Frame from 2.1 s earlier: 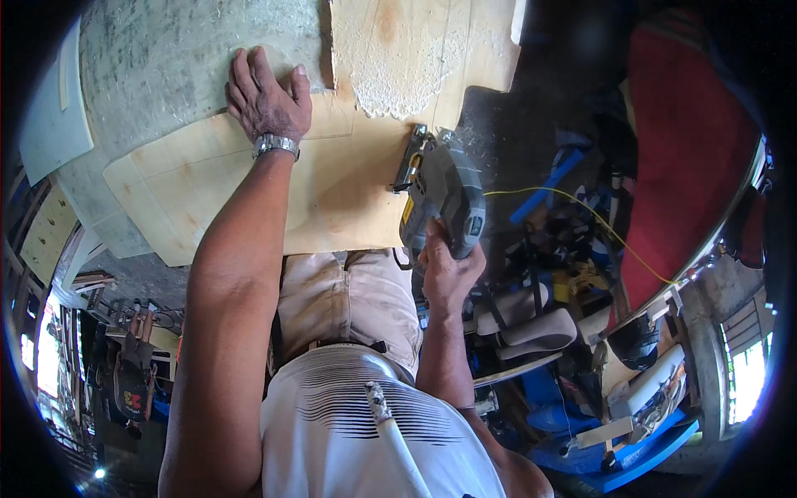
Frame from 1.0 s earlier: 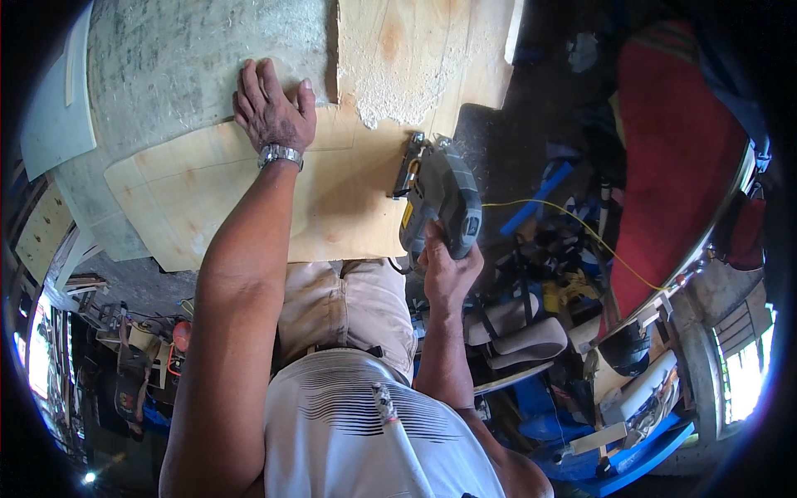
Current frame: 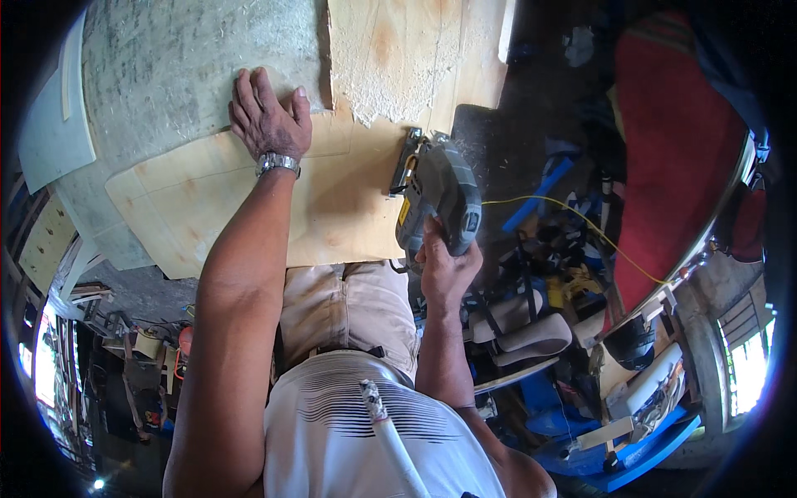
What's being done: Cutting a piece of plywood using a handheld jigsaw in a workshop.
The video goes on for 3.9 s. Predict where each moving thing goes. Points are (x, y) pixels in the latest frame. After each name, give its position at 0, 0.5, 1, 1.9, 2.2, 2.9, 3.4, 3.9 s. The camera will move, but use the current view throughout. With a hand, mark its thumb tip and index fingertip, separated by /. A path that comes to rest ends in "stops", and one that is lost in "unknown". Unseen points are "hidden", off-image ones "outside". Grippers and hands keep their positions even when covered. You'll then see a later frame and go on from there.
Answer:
grey electric jigsaw: (437, 195) (435, 195) (435, 199) (435, 190) (437, 189) (437, 183) (438, 181) (440, 177)
right hand: (429, 223)/(431, 222) (420, 224)/(426, 226) (426, 227)/(427, 229) (422, 217)/(426, 219) (425, 215)/(428, 216) (426, 209)/(428, 213) (423, 206)/(428, 208) (427, 202)/(432, 205)

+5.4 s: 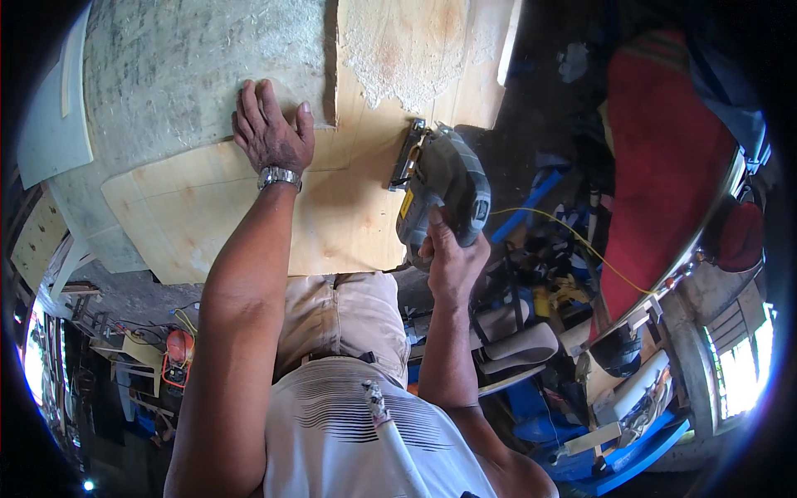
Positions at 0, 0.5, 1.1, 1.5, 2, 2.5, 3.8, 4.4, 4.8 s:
right hand: (432, 211)/(437, 218) (435, 208)/(437, 215) (436, 203)/(438, 212) (437, 200)/(440, 207) (437, 198)/(440, 204) (440, 192)/(441, 200) (451, 173)/(457, 171) (447, 200)/(460, 180) (438, 193)/(447, 185)

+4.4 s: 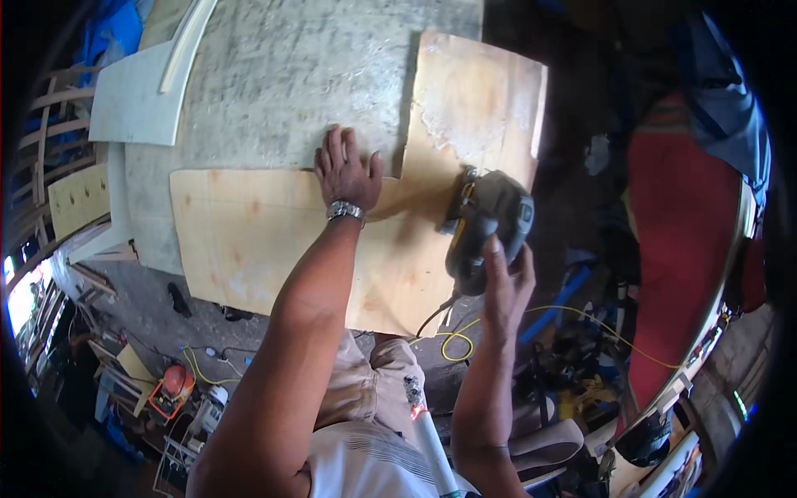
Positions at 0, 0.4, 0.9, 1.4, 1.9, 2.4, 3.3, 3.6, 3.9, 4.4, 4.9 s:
lit white cigarette: (431, 442) (431, 442) (431, 442) (472, 392) (362, 192) (384, 323) (405, 329) (421, 291) (381, 383) outside outside
left hand: (377, 157)/(350, 131) (377, 158)/(352, 131) (376, 161)/(351, 133) (374, 162)/(348, 134) (381, 161)/(354, 136) (381, 165)/(351, 136) (382, 168)/(353, 138) (378, 169)/(350, 139) (382, 164)/(353, 134) (377, 161)/(350, 133) (388, 167)/(377, 147)
right hand: (494, 240)/(504, 232) (486, 235)/(493, 236) (589, 327)/(583, 271) (659, 466)/(707, 445) (475, 209)/(380, 123) (507, 463)/(341, 284) (528, 481)/(414, 302) (577, 419)/(484, 297) (572, 453)/outside (544, 403)/(557, 307) (498, 215)/(509, 210)

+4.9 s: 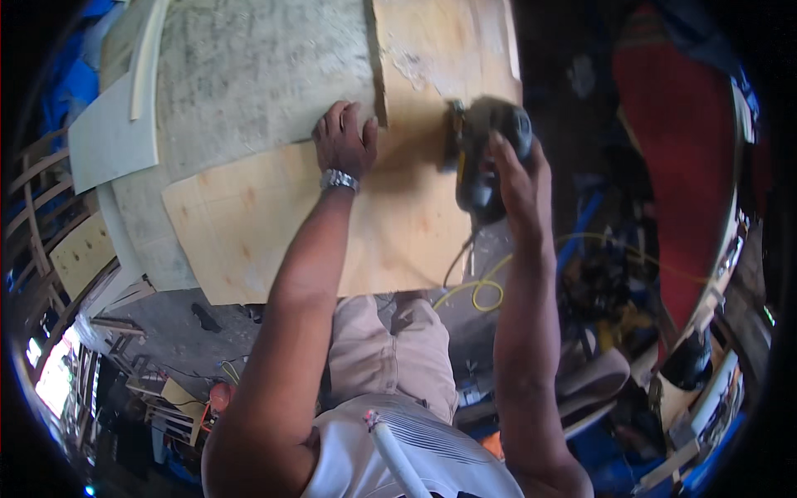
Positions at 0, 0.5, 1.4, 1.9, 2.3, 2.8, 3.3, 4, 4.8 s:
grey electric jigsaw: (488, 152) (481, 159) (475, 204) (478, 207) (479, 207) (480, 204) (481, 201) stops
left hand: (367, 122)/(350, 107) (385, 130)/(377, 128) (360, 143)/(333, 125) stops
right hand: (487, 136)/(498, 132) (489, 132)/(492, 150) (470, 218)/(474, 222) (475, 220)/(477, 229) (473, 221)/(475, 234) (475, 215)/(477, 227) (475, 211)/(477, 224) (477, 207)/(480, 223) (478, 206)/(481, 219)

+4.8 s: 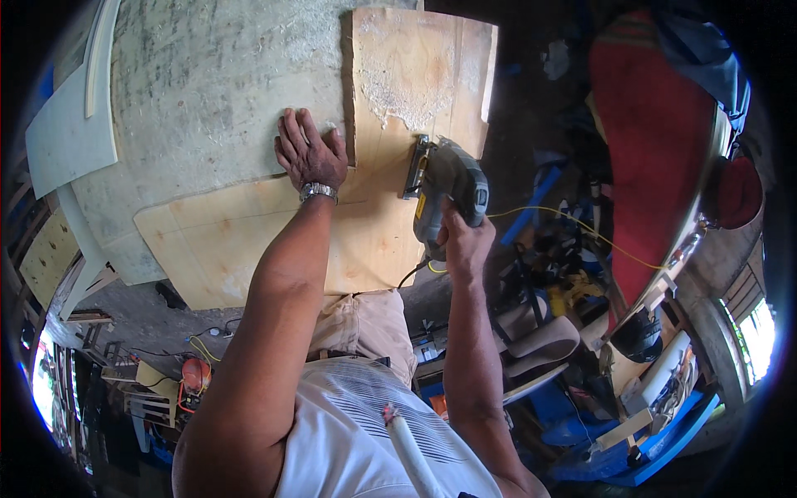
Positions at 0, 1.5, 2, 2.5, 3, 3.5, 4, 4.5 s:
grey electric jigsaw: (448, 190) (447, 187) (448, 183) (448, 181) (448, 179) (448, 178) stops
right hand: (445, 202)/(447, 212) (446, 194)/(446, 206) (446, 189)/(446, 203) (447, 188)/(448, 200) (448, 185)/(449, 197) (449, 183)/(450, 195) stops

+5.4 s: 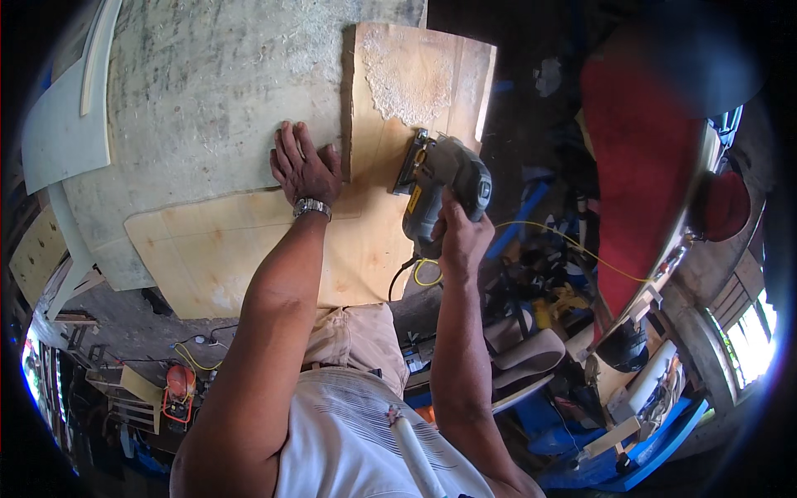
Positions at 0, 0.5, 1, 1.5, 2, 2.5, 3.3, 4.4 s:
grey electric jigsaw: (445, 188) (446, 186) (446, 183) (446, 181) (447, 178) (448, 175) (450, 171) (453, 166)
right hand: (448, 192)/(447, 204) (449, 189)/(448, 202) (448, 186)/(448, 199) (451, 182)/(449, 195) (452, 178)/(449, 193) (454, 175)/(452, 190) (454, 173)/(453, 187) (456, 169)/(455, 183)

